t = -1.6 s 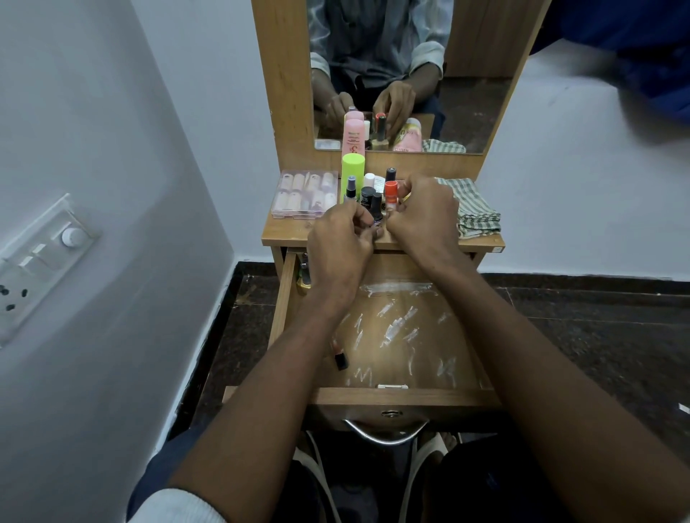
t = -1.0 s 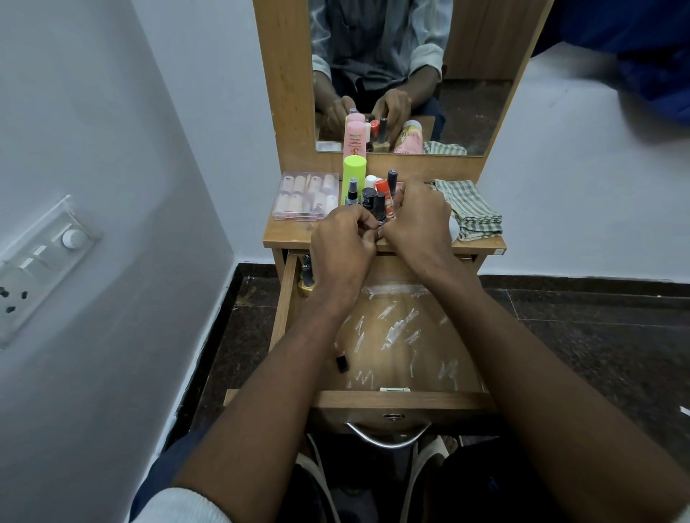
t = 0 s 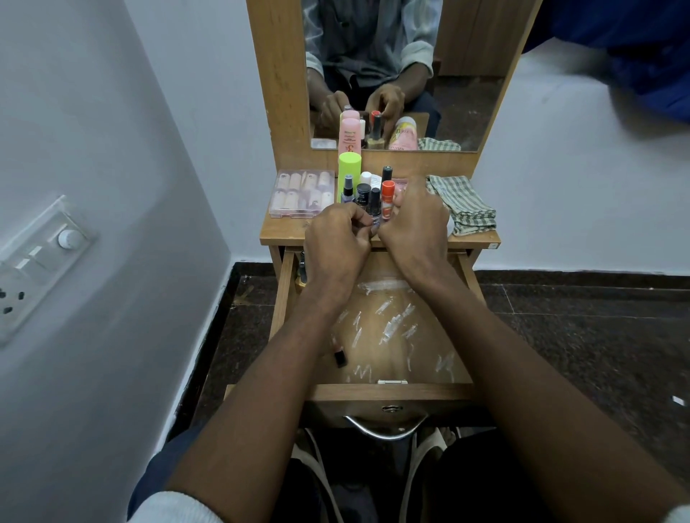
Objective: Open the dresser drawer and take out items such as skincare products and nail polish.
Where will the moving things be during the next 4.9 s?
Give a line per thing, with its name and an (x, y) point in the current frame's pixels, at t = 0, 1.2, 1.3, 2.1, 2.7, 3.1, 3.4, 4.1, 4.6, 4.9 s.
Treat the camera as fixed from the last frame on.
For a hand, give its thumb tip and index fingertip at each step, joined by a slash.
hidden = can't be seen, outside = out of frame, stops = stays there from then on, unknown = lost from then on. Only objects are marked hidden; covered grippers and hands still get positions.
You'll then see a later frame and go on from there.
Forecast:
slim pink nail polish bottle: (339, 354) (339, 354) (339, 354) (339, 354) (339, 354) (339, 354) (337, 327) (335, 273) (348, 233) (338, 216)
mustard yellow nail polish bottle: (301, 278) hidden hidden hidden hidden hidden hidden hidden (298, 232) (304, 217)
left hand: (366, 230)/(368, 223) (366, 253)/(367, 252) (363, 253)/(364, 253) (365, 247)/(367, 245) (361, 250)/(364, 248) (322, 309)/(334, 302) (317, 281)/(322, 277) (306, 277)/(306, 261) (301, 212)/(289, 205) (306, 194)/(300, 181)
right hand: (379, 223)/(405, 189) (389, 208)/(404, 183) (386, 214)/(404, 183) (388, 210)/(404, 177) (395, 212)/(398, 205) (332, 331)/(348, 323) (337, 347)/(340, 343) (344, 284)/(340, 281) (344, 236)/(348, 233) (337, 219)/(341, 221)

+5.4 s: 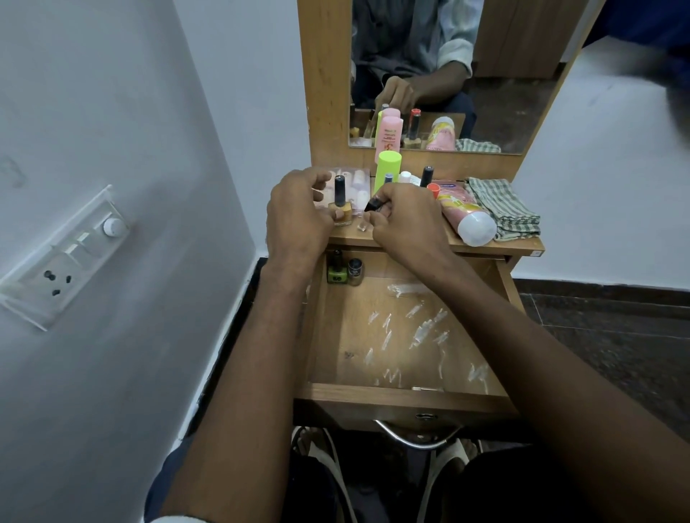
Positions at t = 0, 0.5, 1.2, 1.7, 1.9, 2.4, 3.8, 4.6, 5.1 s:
slim pink nail polish bottle: (369, 213) (357, 210) (320, 204) stops
green nail polish bottle: (337, 272) (337, 272) (337, 272) (337, 272) (337, 272) (341, 258) (371, 216) (375, 207) (375, 207)
dark glitter nail polish bottle: (355, 272) (355, 272) (355, 272) (354, 272) (354, 272) hidden (400, 213) (395, 213) (392, 211)
left hand: (344, 212)/(330, 177) (348, 226)/(355, 230) (320, 211)/(316, 204) (328, 233)/(315, 231) (334, 263)/(327, 261) (335, 256)/(331, 252) (372, 194)/(367, 186) (381, 215)/(376, 214) (385, 217)/(377, 215)
right hand: (366, 213)/(373, 206) (355, 213)/(365, 223) (370, 270)/(363, 259) (364, 270)/(353, 250) (358, 272)/(353, 252) (356, 276)/(348, 249) (392, 215)/(395, 202) (402, 223)/(400, 205) (397, 220)/(399, 200)

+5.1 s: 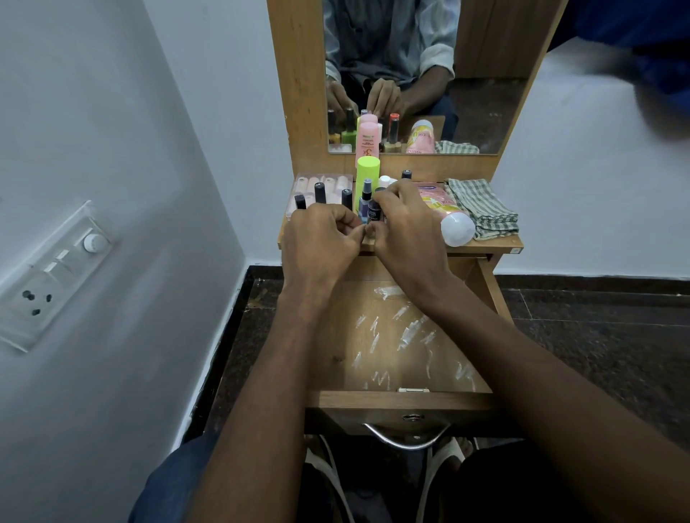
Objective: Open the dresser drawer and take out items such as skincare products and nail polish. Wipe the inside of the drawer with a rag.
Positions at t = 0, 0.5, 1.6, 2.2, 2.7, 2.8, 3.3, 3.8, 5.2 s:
green and white checked rag: (484, 208) (484, 208) (487, 206) (528, 173) (439, 288) (430, 315) (423, 288) (430, 299) (417, 304)
left hand: (365, 222)/(358, 220) (372, 218)/(366, 217) (460, 191)/(465, 200) (505, 155)/(497, 113) (438, 251)/(434, 233) (416, 272)/(414, 251) (388, 287)/(389, 289) (383, 287)/(393, 284) (375, 297)/(379, 291)
right hand: (378, 224)/(379, 205) (391, 216)/(390, 199) (491, 208)/(504, 211) (536, 158)/(548, 140) (425, 274)/(433, 257) (424, 294)/(426, 293) (433, 311)/(434, 305) (449, 316)/(440, 316) (442, 316)/(432, 313)

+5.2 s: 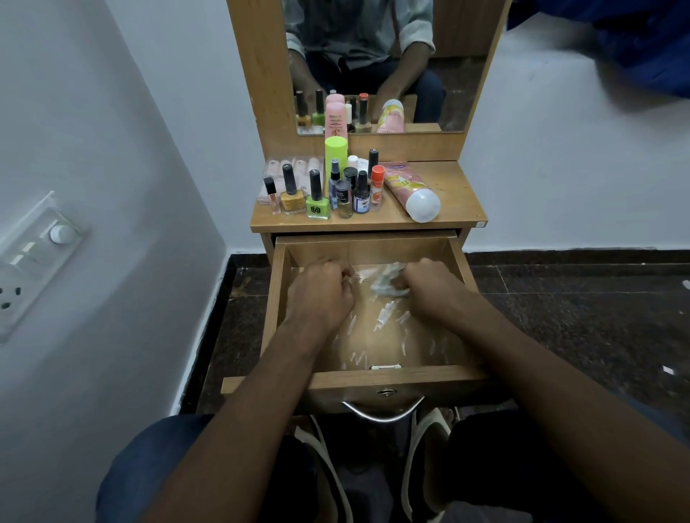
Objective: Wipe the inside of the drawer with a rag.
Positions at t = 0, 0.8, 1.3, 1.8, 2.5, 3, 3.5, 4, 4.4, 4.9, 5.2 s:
green and white checked rag: (389, 280) (356, 291) (337, 282) (323, 274) (342, 275) (396, 278) (401, 304) (399, 292) (385, 281) (359, 292) (349, 285)
left hand: (348, 275)/(352, 269) (323, 272)/(335, 265) (281, 265)/(297, 243) (278, 254)/(278, 252) (304, 276)/(310, 256) (323, 278)/(335, 271) (316, 279)/(332, 275) (322, 278)/(335, 275) (320, 274)/(334, 268) (321, 276)/(332, 269) (310, 268)/(326, 259)
right hand: (412, 290)/(404, 288) (389, 301)/(349, 279) (374, 293)/(342, 280) (356, 297)/(312, 273) (365, 301)/(330, 285) (422, 274)/(408, 266) (415, 297)/(403, 283) (410, 296)/(412, 291) (405, 295)/(393, 284) (377, 299)/(357, 286) (368, 289)/(348, 278)

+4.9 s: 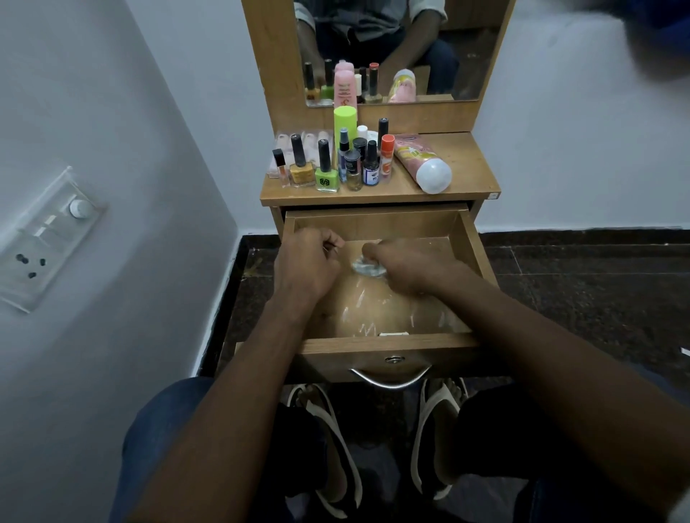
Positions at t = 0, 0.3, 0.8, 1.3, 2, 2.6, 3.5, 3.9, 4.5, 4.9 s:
green and white checked rag: (369, 266) (359, 259) (330, 293) (328, 269) (317, 307) (333, 326) (389, 291) (420, 314) (429, 318) (388, 330)
left hand: (331, 248)/(342, 243) (320, 241)/(336, 232) (314, 236)/(332, 230) (305, 243)/(323, 235) (285, 252)/(298, 243) (293, 261)/(312, 246) (327, 272)/(343, 257) (336, 284)/(360, 276) (346, 283)/(358, 273) (347, 276)/(357, 269)
right hand: (387, 273)/(367, 260) (378, 264)/(357, 252) (353, 293)/(333, 289) (348, 274)/(319, 258) (329, 311)/(309, 305) (339, 337)/(321, 330) (409, 293)/(391, 292) (430, 309)/(414, 306) (439, 313)/(428, 308) (404, 329)/(394, 329)

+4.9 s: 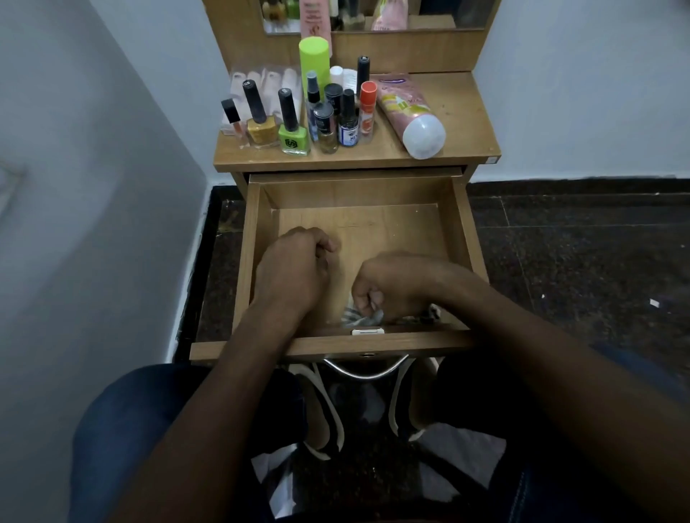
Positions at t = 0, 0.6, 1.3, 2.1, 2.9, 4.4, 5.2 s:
green and white checked rag: (367, 315) (342, 312) (287, 299) (285, 218) (394, 211) (417, 296) (411, 181)
left hand: (322, 255)/(333, 246) (280, 218)/(289, 208) (236, 231)/(243, 213) (241, 230)/(244, 203) (306, 255)/(315, 238) (326, 257)/(330, 237) (387, 173)/(364, 145)
right hand: (384, 313)/(372, 316) (340, 318)/(327, 315) (310, 294)/(283, 307) (303, 239)/(278, 212) (415, 221)/(411, 220) (423, 286)/(417, 283) (420, 193)/(425, 161)

